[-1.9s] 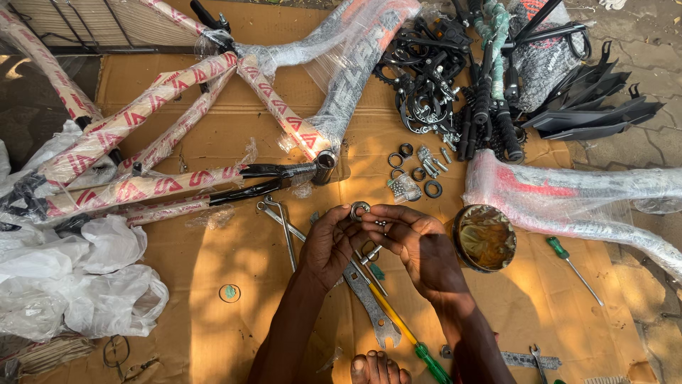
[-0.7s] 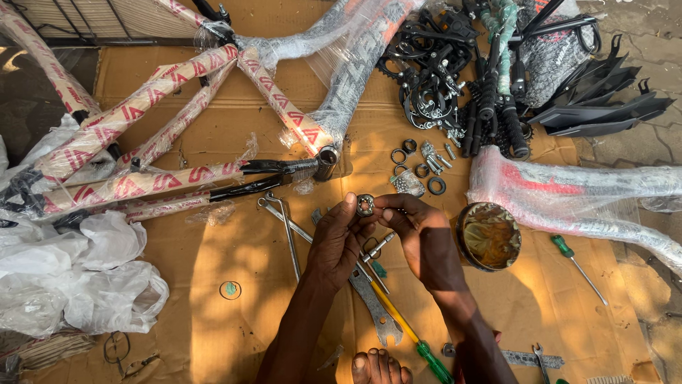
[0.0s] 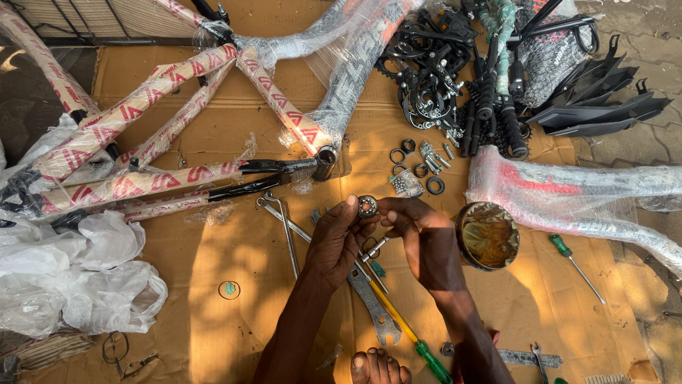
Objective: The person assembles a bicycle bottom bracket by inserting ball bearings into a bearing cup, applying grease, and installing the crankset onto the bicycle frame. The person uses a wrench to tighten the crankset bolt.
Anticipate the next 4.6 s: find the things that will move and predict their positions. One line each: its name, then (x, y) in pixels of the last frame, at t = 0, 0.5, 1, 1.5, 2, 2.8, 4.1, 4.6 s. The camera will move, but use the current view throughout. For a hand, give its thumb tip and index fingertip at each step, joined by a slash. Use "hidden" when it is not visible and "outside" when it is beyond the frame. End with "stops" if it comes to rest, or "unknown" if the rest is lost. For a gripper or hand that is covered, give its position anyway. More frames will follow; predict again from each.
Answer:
left hand: (349, 200)/(366, 204) (352, 204)/(364, 207) (359, 204)/(369, 215) (353, 206)/(367, 209) (354, 208)/(368, 208) (342, 204)/(356, 204) (349, 199)/(363, 191) (347, 197)/(364, 189)
right hand: (391, 215)/(380, 203) (400, 246)/(373, 217) (370, 237)/(372, 207) (384, 221)/(379, 201) (385, 224)/(376, 207) (378, 238)/(365, 221) (378, 239)/(370, 211) (378, 236)/(366, 206)

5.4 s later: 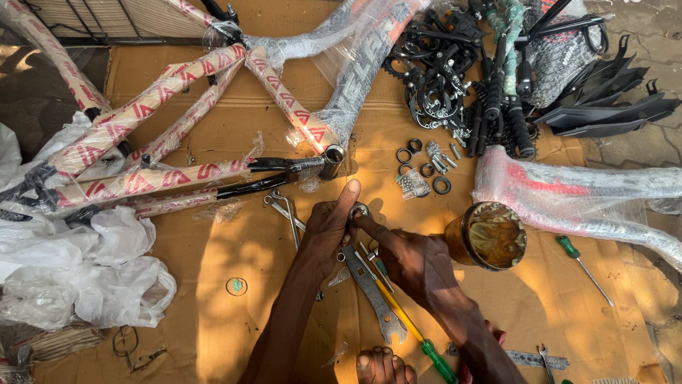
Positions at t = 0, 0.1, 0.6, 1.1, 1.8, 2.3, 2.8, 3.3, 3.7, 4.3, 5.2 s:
steel bearing cup: (358, 213) (357, 217) (350, 204) (359, 202) (367, 207) (367, 211) (367, 211) (357, 206) (365, 204) (364, 200) (343, 201)
left hand: (354, 184)/(357, 221) (354, 188)/(355, 225) (336, 182)/(361, 200) (341, 190)/(358, 199) (355, 194)/(368, 206) (356, 194)/(365, 210) (358, 194)/(364, 213) (346, 192)/(357, 205) (352, 202)/(351, 205) (358, 203)/(362, 185) (327, 192)/(345, 197)
right hand: (385, 246)/(362, 213) (389, 243)/(361, 218) (408, 214)/(402, 208) (407, 223)/(394, 213) (384, 211)/(379, 208) (377, 233)/(370, 215) (380, 231)/(370, 215) (387, 228)/(377, 206) (369, 240)/(364, 212) (366, 239)/(366, 194) (435, 165)/(427, 166)

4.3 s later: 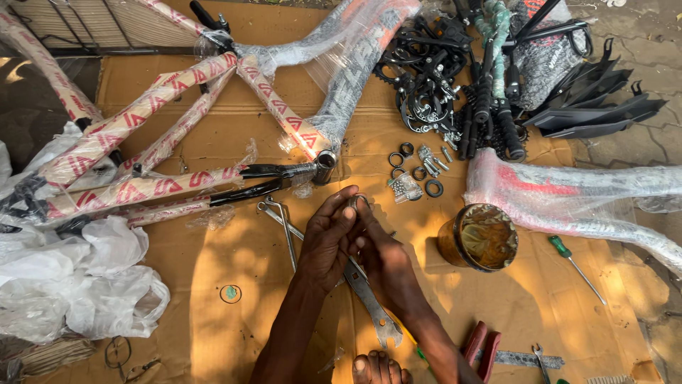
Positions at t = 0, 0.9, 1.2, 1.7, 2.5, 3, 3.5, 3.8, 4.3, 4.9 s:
steel bearing cup: (358, 204) (337, 205) (339, 207) (336, 213) (359, 214) (419, 173) stops
bunch of black brake calipers: (427, 97) (427, 97) (427, 97) (427, 97) (427, 97) (427, 97) (427, 105) (424, 106) (549, 35) (525, 86)
left hand: (351, 208)/(355, 189) (321, 197)/(339, 202) (322, 199)/(340, 204) (321, 205)/(339, 209) (344, 203)/(337, 210) (308, 132)/(286, 131) (313, 150)/(287, 135) stops
right hand: (361, 243)/(359, 198) (427, 168)/(420, 169) (427, 171)/(421, 170) (428, 164)/(421, 168) (360, 232)/(368, 182) (418, 153)/(437, 127) (432, 112)/(454, 92) (423, 115)/(445, 91) (533, 62)/(571, 42) (497, 109)/(515, 108)

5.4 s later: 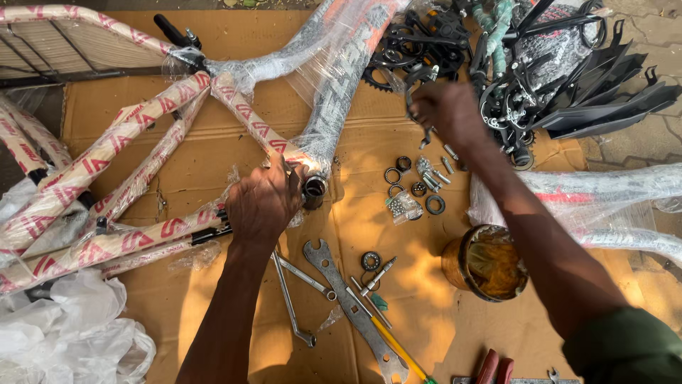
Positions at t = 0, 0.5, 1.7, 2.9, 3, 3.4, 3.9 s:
single brake caliper: (420, 98) (530, 65) (533, 87) stops
silver two-armed ring bracket: hidden (424, 107) (436, 89) (272, 193) (275, 192) (296, 177) (294, 178)
left hand: (301, 169)/(275, 159) (295, 171)/(280, 173) (293, 161)/(285, 161) (233, 130)/(283, 154) (230, 134)/(279, 152) (295, 145)/(295, 149) (292, 156)/(292, 150)
right hand: (422, 96)/(417, 101) (547, 62)/(541, 57) (448, 82)/(445, 73) (374, 219)/(344, 180) (360, 211)/(347, 165) (367, 210)/(355, 179) (462, 334)/(455, 315)

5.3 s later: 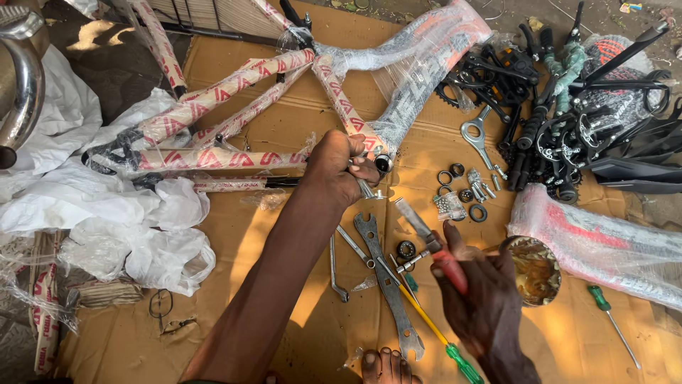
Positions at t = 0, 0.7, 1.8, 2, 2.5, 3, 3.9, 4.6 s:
silver two-armed ring bracket: (357, 171) (362, 183) (366, 209) (367, 209) (363, 152) (348, 162) (360, 165) (341, 128)
red-handled pliers: (435, 247) (439, 228) (441, 245) (441, 248) (453, 237) (486, 258) (466, 240) (398, 246)
left hand: (362, 146)/(357, 138) (368, 163)/(372, 156) (372, 178)/(374, 167) (381, 170)/(384, 153) (386, 156)/(392, 157) (348, 172)/(366, 166) (370, 175)/(379, 177) (348, 114)/(356, 116)
right hand: (435, 268)/(441, 242) (455, 240)/(465, 197) (454, 256)/(470, 241) (457, 257)/(470, 234) (454, 276)/(414, 242) (496, 301)/(449, 274) (443, 285)/(444, 285) (375, 264)/(383, 249)

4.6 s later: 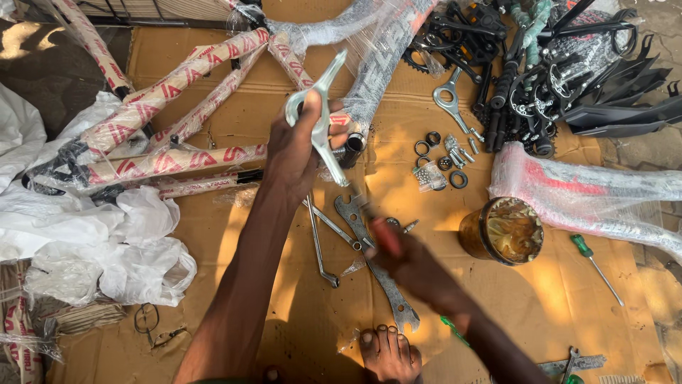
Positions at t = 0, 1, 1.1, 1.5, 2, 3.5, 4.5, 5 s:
dark bearing cup with balls: (392, 224) (392, 224) (392, 224) (389, 229) (391, 183) (360, 135) (361, 134) (360, 140)
silver two-armed ring bracket: (309, 110) (356, 140) (356, 142) (362, 146) (361, 148) (359, 140) stops
red-handled pliers: (378, 226) (301, 259) stops
left hand: (313, 94)/(324, 96) (351, 128)/(348, 113) (351, 134)/(352, 122) (353, 131)/(344, 131) (350, 127)/(347, 123) (355, 124)/(352, 127) (356, 106)/(349, 90) (359, 112)/(349, 96)
right hand: (363, 245)/(370, 228) (401, 172)/(397, 168) (406, 169)/(404, 166) (390, 242)/(386, 224) (408, 185)/(401, 179) (357, 154)/(355, 133) (362, 140)/(366, 135) (367, 151)/(355, 136)

